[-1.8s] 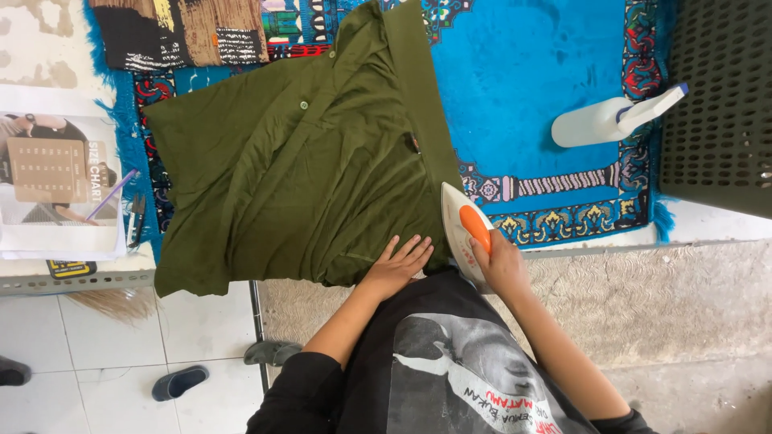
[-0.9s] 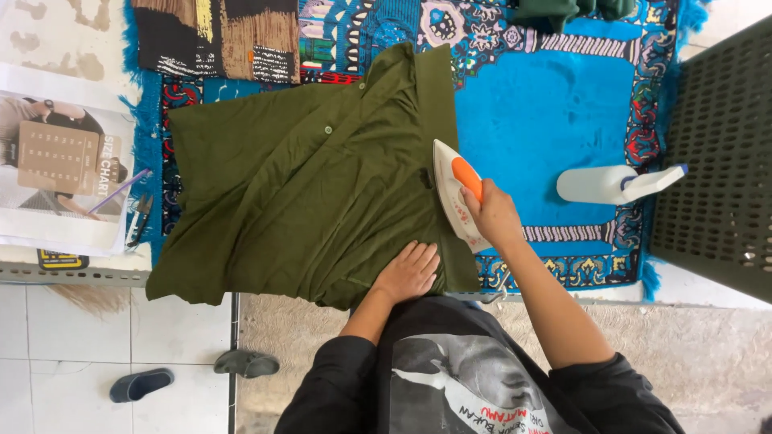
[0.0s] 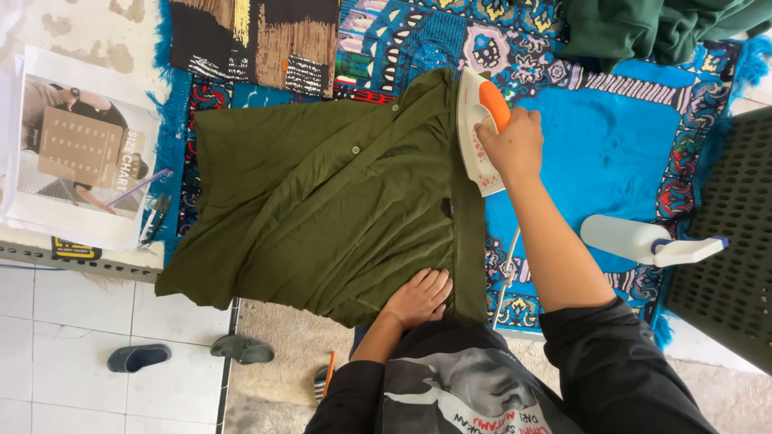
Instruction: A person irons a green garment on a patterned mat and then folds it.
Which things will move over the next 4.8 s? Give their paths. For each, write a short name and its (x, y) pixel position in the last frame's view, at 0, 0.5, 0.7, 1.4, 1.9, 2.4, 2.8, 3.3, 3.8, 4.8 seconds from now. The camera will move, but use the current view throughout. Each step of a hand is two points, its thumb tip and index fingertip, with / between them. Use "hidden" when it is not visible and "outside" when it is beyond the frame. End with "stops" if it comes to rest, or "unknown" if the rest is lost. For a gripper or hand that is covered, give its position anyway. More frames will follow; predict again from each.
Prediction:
white and orange iron: (482, 127) (482, 127) (482, 140) (479, 131) (479, 142) (481, 173) (494, 103) (483, 210) (494, 111) (485, 135)
right hand: (480, 128)/(507, 124) (487, 133)/(508, 121) (487, 148)/(507, 138) (482, 137)/(505, 126) (480, 152)/(502, 143) (482, 186)/(504, 177) (492, 109)/(517, 101) (485, 224)/(502, 218) (491, 114)/(517, 107) (485, 141)/(508, 136)

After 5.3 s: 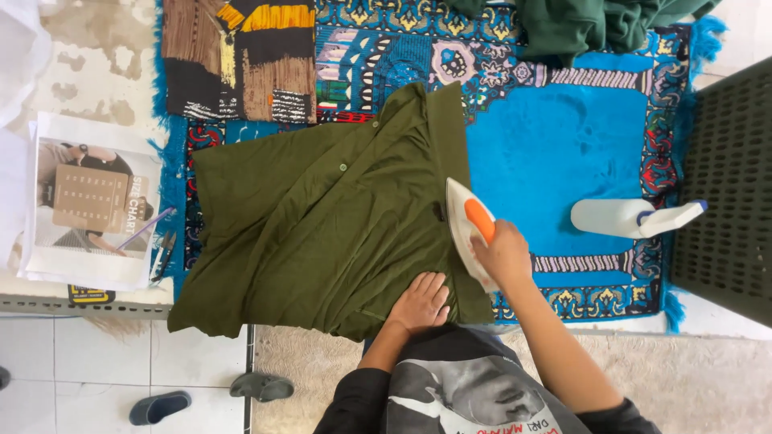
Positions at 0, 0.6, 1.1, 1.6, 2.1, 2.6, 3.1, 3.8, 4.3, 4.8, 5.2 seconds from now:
olive green shirt: (335, 217) (335, 217) (335, 217) (335, 217) (335, 217) (335, 217) (337, 226) (327, 225) (318, 233) (303, 249) (310, 250)
white and orange iron: (472, 230) (511, 347) (618, 357) (672, 269) (644, 298) stops
left hand: (449, 308)/(448, 285) (453, 307)/(446, 288) (470, 324)/(472, 305) (481, 328)/(475, 343) (484, 340)/(481, 342) (487, 337)/(480, 338) (489, 346)/(485, 336) (449, 269)/(442, 254) (414, 277)/(410, 264) (417, 342)/(406, 315) (390, 352)/(387, 334)
right hand: (475, 243)/(494, 236) (515, 368)/(530, 355) (628, 369)/(638, 382) (674, 290)/(693, 294) (621, 309)/(640, 317) (547, 319)/(545, 324) (477, 290)/(470, 279) (462, 340)/(454, 316) (465, 294)/(463, 273) (431, 226)/(409, 229) (454, 245)/(422, 245)

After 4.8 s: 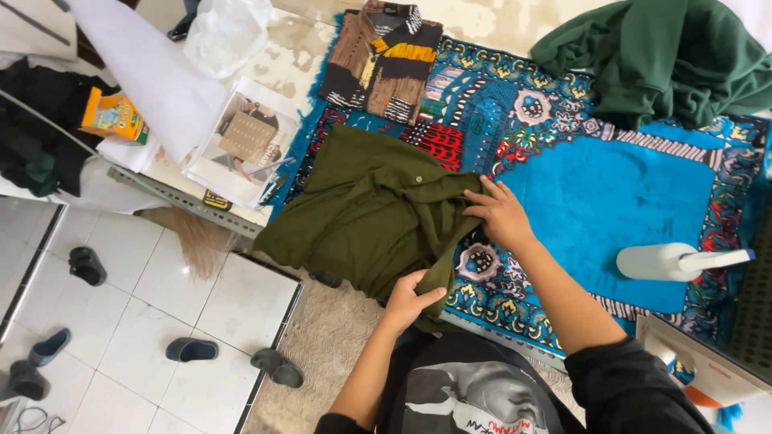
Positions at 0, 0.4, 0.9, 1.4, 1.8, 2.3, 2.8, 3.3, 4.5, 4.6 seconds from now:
olive green shirt: (372, 219) (375, 223) (383, 223) (358, 229) (345, 231) (416, 253) (425, 294) outside (458, 136) (458, 136)
left hand: (446, 292)/(442, 273) (416, 323)/(418, 308) (371, 320)/(367, 314) (225, 291)/(229, 288) (209, 302)/(218, 300) (285, 260)/(271, 239) (310, 267)/(314, 267) outside (330, 262)/(329, 238) (334, 258)/(328, 238)
right hand: (484, 215)/(465, 212) (500, 216)/(474, 205) (538, 237)/(510, 224) (491, 224)/(483, 212) (409, 215)/(414, 214) (510, 226)/(499, 228) (503, 298)/(498, 298) outside (551, 295)/(573, 280) (547, 293)/(580, 276)

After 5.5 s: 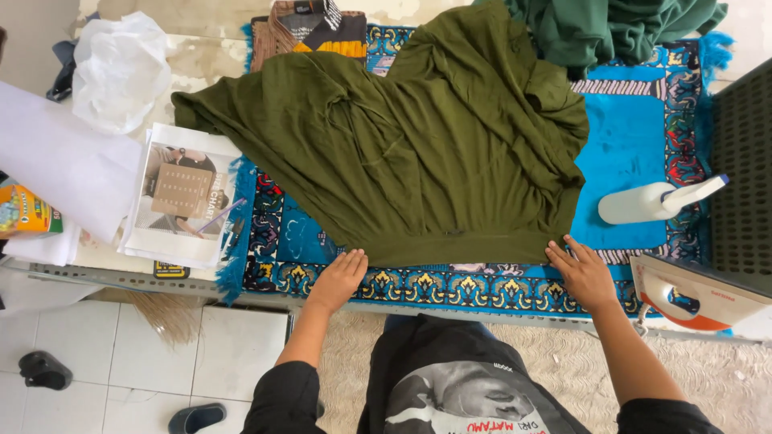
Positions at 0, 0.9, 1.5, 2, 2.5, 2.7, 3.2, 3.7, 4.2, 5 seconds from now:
left hand: (358, 270)/(368, 257) (447, 269)/(448, 254) (443, 254)/(434, 253) (432, 250)/(422, 252) (427, 249)/(416, 250) (427, 250)/(415, 250) (417, 247)/(406, 249) (417, 248)/(405, 251) (420, 250)/(407, 250) (352, 259)/(343, 262)
right hand: (551, 262)/(545, 248) (516, 260)/(508, 251) (521, 250)/(524, 250) (527, 246)/(533, 244) (534, 245)/(551, 244) (536, 249)/(552, 243) (552, 246)/(566, 239) (557, 249)/(575, 247) (551, 254)/(544, 249) (556, 253)/(543, 246)

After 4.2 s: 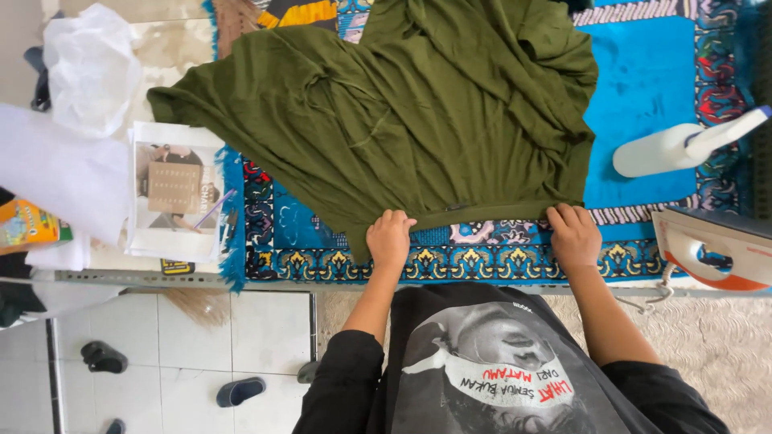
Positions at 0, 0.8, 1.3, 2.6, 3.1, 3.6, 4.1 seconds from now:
left hand: (417, 223)/(402, 224) (346, 239)/(337, 243) (349, 240)/(341, 247) (484, 255)/(482, 216) (482, 250)/(479, 214) (470, 252)/(455, 215) (409, 247)/(388, 221)
right hand: (558, 215)/(550, 210) (564, 213)/(548, 207) (534, 213)/(551, 209) (529, 212)/(552, 207) (474, 246)/(481, 210) stops

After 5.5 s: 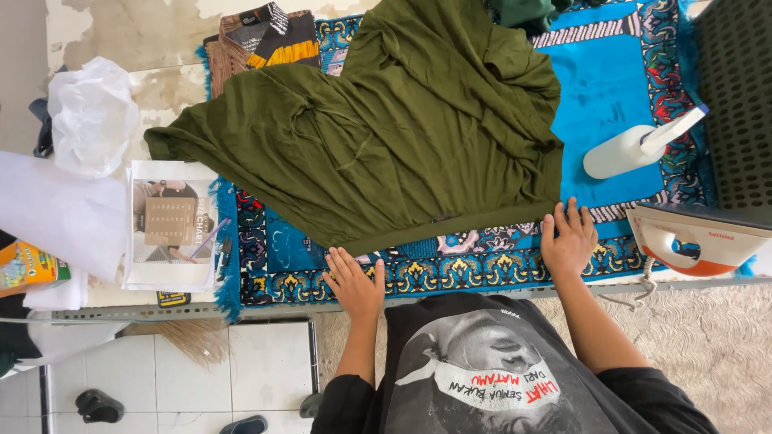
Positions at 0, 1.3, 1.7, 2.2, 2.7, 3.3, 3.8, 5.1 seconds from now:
white and orange iron: (695, 241) (695, 241) (694, 242) (548, 262) (499, 257) (495, 250) (499, 243) (527, 254)
left hand: (380, 261)/(340, 249) (464, 252)/(465, 222) (461, 254)/(460, 221) (461, 253)/(460, 221) (462, 251)/(463, 221) (463, 249)/(467, 222) stops
right hand: (549, 216)/(559, 204) (586, 267)/(627, 258) (681, 258)/(704, 254) (554, 274)/(571, 265) (500, 261)/(520, 264) (498, 257)/(513, 258) (504, 248)/(518, 248) (530, 263)/(545, 262)

